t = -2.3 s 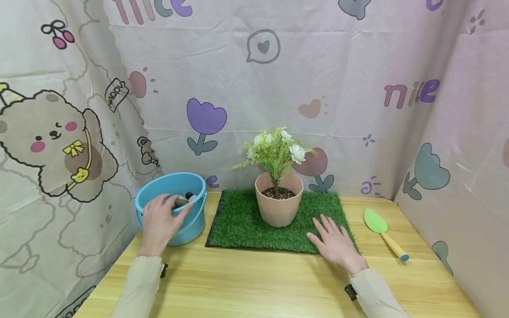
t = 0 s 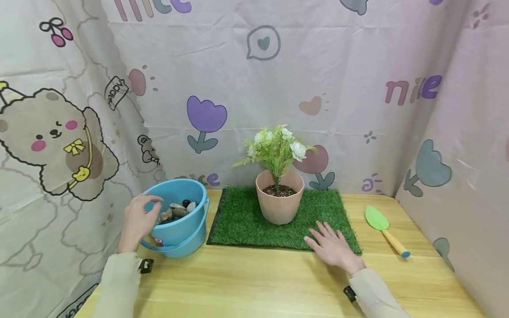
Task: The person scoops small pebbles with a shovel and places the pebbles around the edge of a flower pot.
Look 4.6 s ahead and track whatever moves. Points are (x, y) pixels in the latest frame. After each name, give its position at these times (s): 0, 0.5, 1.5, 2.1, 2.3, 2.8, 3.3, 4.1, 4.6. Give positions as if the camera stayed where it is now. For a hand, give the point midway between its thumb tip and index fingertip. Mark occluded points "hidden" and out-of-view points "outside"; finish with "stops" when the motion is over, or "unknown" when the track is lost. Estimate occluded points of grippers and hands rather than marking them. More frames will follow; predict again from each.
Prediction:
blue plastic bucket: (175, 216) (172, 217) (168, 226) (174, 236) (182, 240) (199, 244) (222, 245) (252, 247) (259, 246)
left hand: (153, 203) (133, 197) (126, 211) (133, 220) (142, 220) (161, 220) (182, 220) (212, 218) (222, 214)

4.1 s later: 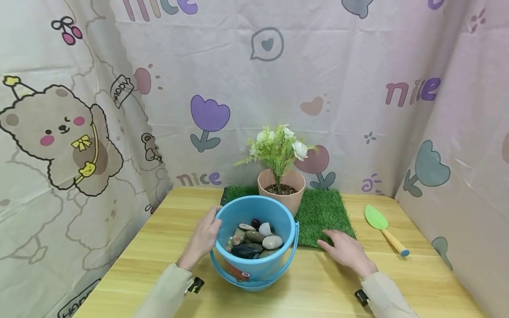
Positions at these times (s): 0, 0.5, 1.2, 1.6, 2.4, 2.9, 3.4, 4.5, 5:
blue plastic bucket: (254, 242) (262, 241) (265, 241) (269, 242) (278, 242) (281, 244) (287, 249) stops
green shovel with yellow handle: (384, 231) (384, 231) (384, 231) (383, 229) (382, 230) (357, 216) (343, 212) (317, 204) (310, 212)
left hand: (216, 214) (225, 211) (227, 210) (231, 210) (240, 212) (243, 215) (248, 218) stops
right hand: (317, 237) (320, 236) (356, 224) (376, 236) (382, 238) (354, 220) (342, 216) (319, 213) (315, 222)

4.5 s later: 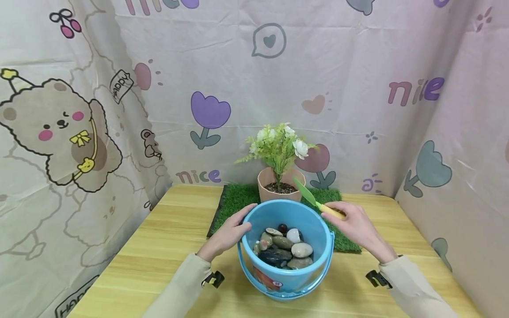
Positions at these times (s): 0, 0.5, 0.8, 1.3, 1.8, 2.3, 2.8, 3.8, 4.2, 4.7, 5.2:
green shovel with yellow handle: (317, 204) (311, 212) (308, 213) (306, 214) (304, 222) (305, 232) (300, 240) (299, 245) (302, 243) (300, 239) (302, 237)
oblong brown pebble: (282, 242) (282, 242) (282, 242) (282, 242) (282, 242) (282, 242) (282, 241) (281, 239) (285, 237) (288, 233) (287, 232)
right hand: (319, 213) (315, 222) (313, 224) (311, 225) (310, 231) (313, 240) (309, 246) (308, 247) (311, 247) (307, 246) (307, 243)

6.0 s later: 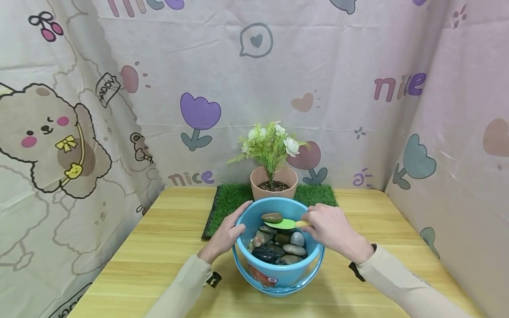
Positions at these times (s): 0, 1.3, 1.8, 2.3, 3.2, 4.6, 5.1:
green shovel with yellow handle: (295, 224) (294, 221) (295, 219) (297, 219) (303, 212) (296, 188) (289, 184)
oblong brown pebble: (272, 217) (269, 211) (271, 209) (271, 208) (275, 200) (273, 180) (270, 178)
right hand: (298, 231) (299, 226) (300, 224) (303, 223) (308, 216) (298, 191) (290, 187)

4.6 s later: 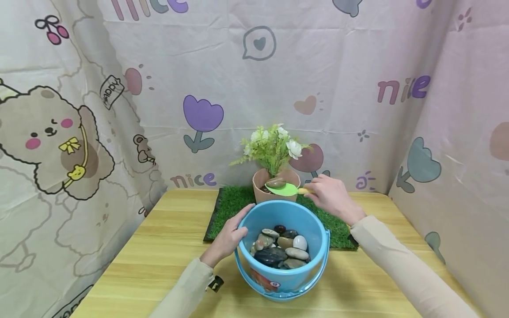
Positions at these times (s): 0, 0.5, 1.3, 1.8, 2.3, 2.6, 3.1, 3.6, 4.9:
green shovel with yellow handle: (298, 191) (292, 187) (284, 187) (283, 187) (284, 186) (286, 186) (286, 187) (292, 188) (304, 199)
oblong brown pebble: (275, 183) (272, 180) (266, 186) stops
right hand: (301, 193) (293, 190) (284, 189) (283, 189) (286, 188) (287, 189) (286, 190) (294, 192) (310, 205)

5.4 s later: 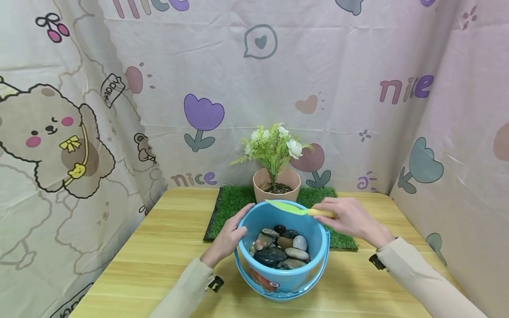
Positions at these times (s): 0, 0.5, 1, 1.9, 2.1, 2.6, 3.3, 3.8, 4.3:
green shovel with yellow handle: (306, 211) (300, 221) (297, 230) (295, 236) (293, 236) (289, 235) (295, 227) stops
flat pale grey pebble: (270, 232) (270, 232) (270, 232) (270, 232) (271, 231) (270, 232) (269, 223) stops
small round dark pebble: (280, 229) (280, 229) (280, 229) (280, 229) (283, 227) (281, 228) (282, 219) (281, 218) (279, 216)
right hand: (310, 217) (306, 227) (303, 237) (307, 239) (304, 237) (297, 239) (299, 233) stops

